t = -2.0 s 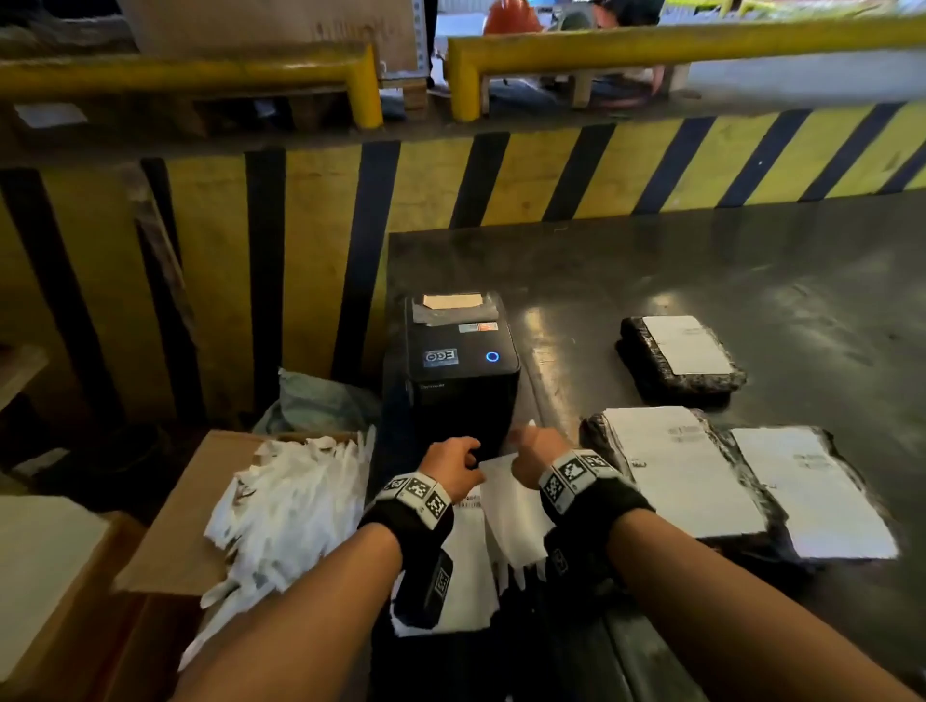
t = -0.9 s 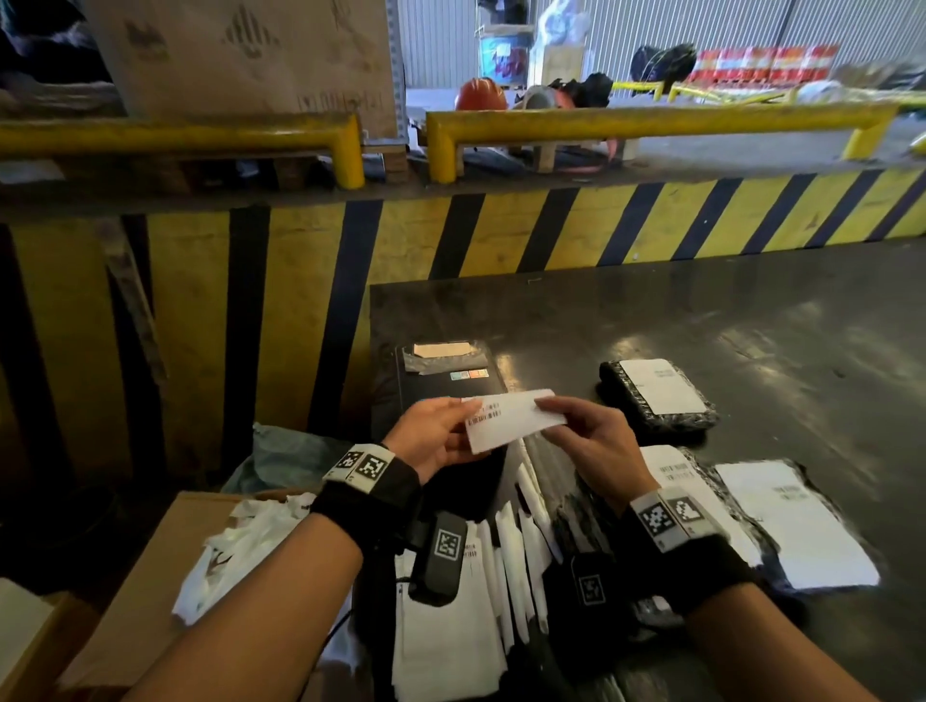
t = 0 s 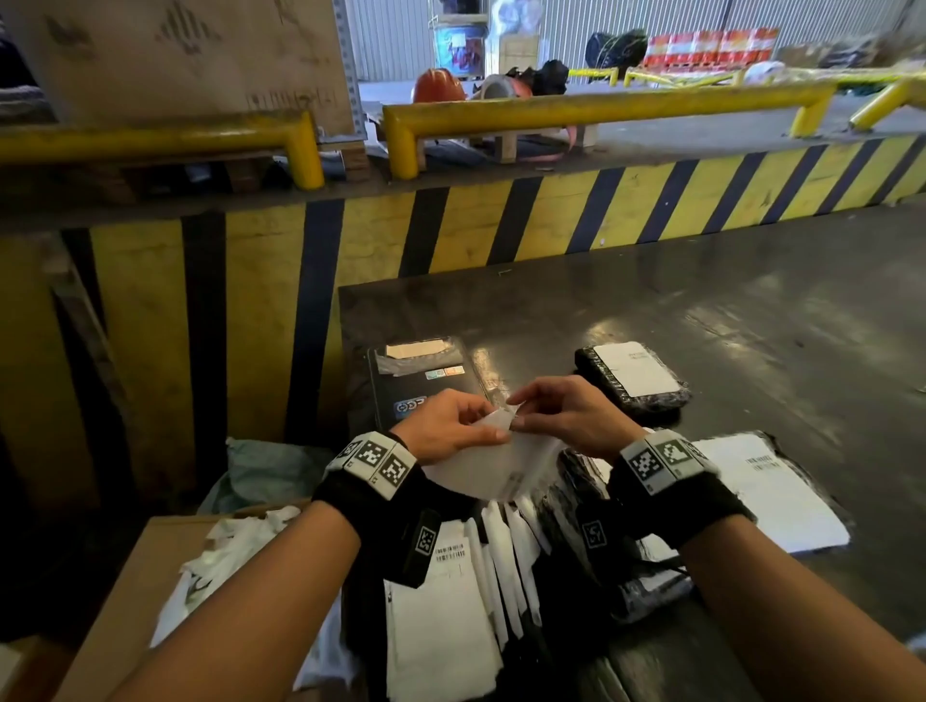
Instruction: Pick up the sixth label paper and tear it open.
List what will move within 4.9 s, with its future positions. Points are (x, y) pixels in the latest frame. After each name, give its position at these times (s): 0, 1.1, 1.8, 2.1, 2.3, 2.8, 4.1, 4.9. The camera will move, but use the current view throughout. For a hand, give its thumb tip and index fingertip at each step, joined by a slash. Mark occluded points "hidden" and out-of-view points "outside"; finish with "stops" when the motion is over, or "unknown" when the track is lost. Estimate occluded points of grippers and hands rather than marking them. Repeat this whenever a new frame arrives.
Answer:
white barcode label: (495, 457) (495, 430) (495, 431) (511, 431) (516, 439) (527, 444) (545, 358) (500, 465)
white label backing paper: hidden hidden hidden hidden hidden hidden (450, 362) (375, 443)
left hand: (507, 434)/(506, 429) (484, 394)/(484, 376) (484, 395)/(484, 377) (505, 392)/(501, 379) (514, 392)/(519, 389) (517, 404)/(524, 400) (390, 360)/(394, 347) (344, 387)/(351, 377)
right hand: (514, 425)/(508, 407) (553, 400)/(546, 411) (547, 404)/(542, 418) (534, 394)/(530, 410) (526, 393)/(522, 408) (526, 410)/(523, 419) (598, 359)/(601, 356) (507, 444)/(509, 440)

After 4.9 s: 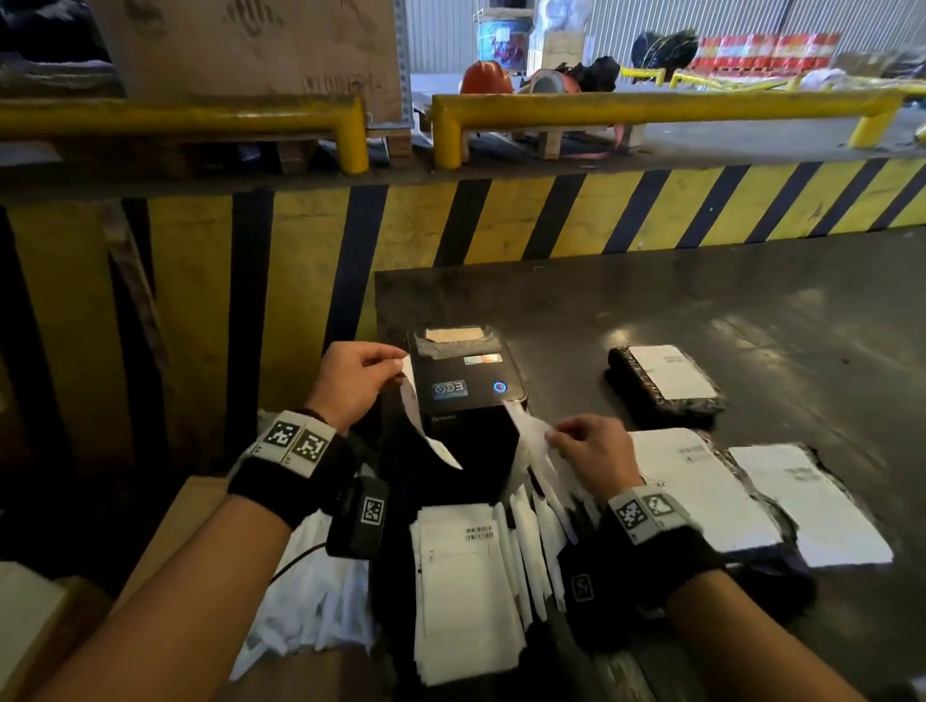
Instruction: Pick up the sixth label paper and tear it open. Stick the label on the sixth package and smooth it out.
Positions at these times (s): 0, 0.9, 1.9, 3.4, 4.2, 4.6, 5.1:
white barcode label: (538, 452) (619, 362) (761, 323) (673, 369) stops
left hand: (395, 361)/(401, 353) (608, 292)/(615, 281) (726, 330)/(728, 309) (648, 366)/(641, 355) (644, 367)/(625, 351) (661, 381)/(652, 363) (665, 388)/(652, 368)
right hand: (547, 432)/(548, 428) (642, 343)/(638, 340) (790, 324)/(798, 312) (691, 363)/(687, 352) (679, 371)/(683, 357) (670, 352)/(659, 335) (667, 351)/(660, 344)

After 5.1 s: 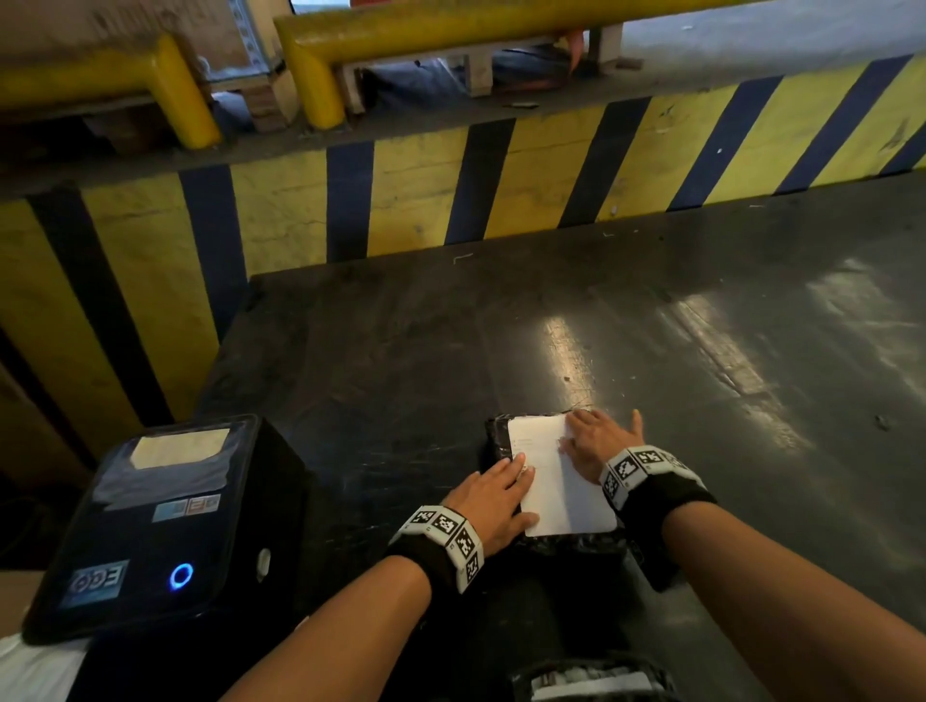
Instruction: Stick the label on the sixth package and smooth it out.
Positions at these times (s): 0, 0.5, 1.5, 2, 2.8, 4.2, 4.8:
left hand: (533, 514)/(531, 464) (534, 513)/(532, 463) (525, 535)/(528, 482) (524, 548)/(529, 486) (524, 558)/(525, 486) (521, 559)/(526, 487) (517, 563)/(525, 487)
right hand: (561, 434)/(563, 411) (560, 428)/(569, 405) (558, 444)/(565, 423) (560, 459)/(565, 438) (551, 517)/(543, 477) (548, 569)/(524, 512) (621, 568)/(589, 509)

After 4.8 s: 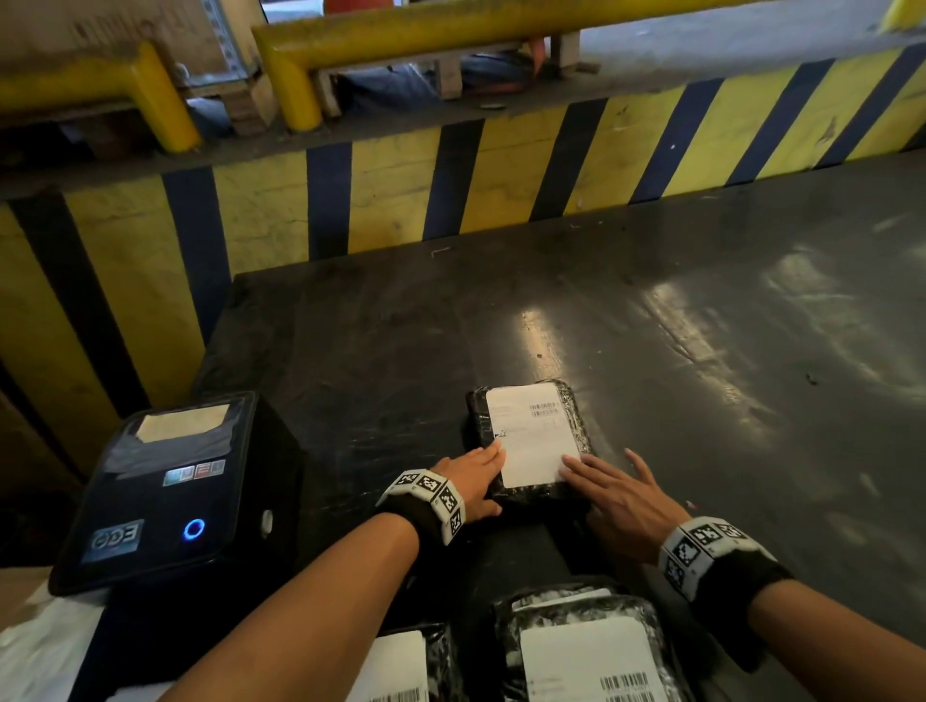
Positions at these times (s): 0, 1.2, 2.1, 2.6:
white barcode label: (532, 433) (533, 434) (586, 426) (682, 672)
black plastic-wrapped package: (530, 441) (529, 439) (586, 446) outside
left hand: (497, 510)/(502, 447) (471, 520)/(449, 461) (485, 477)/(463, 440) outside/(427, 699)
right hand: (587, 508)/(559, 459) (528, 445)/(570, 406) (594, 423)/(605, 395) (713, 695)/(737, 641)

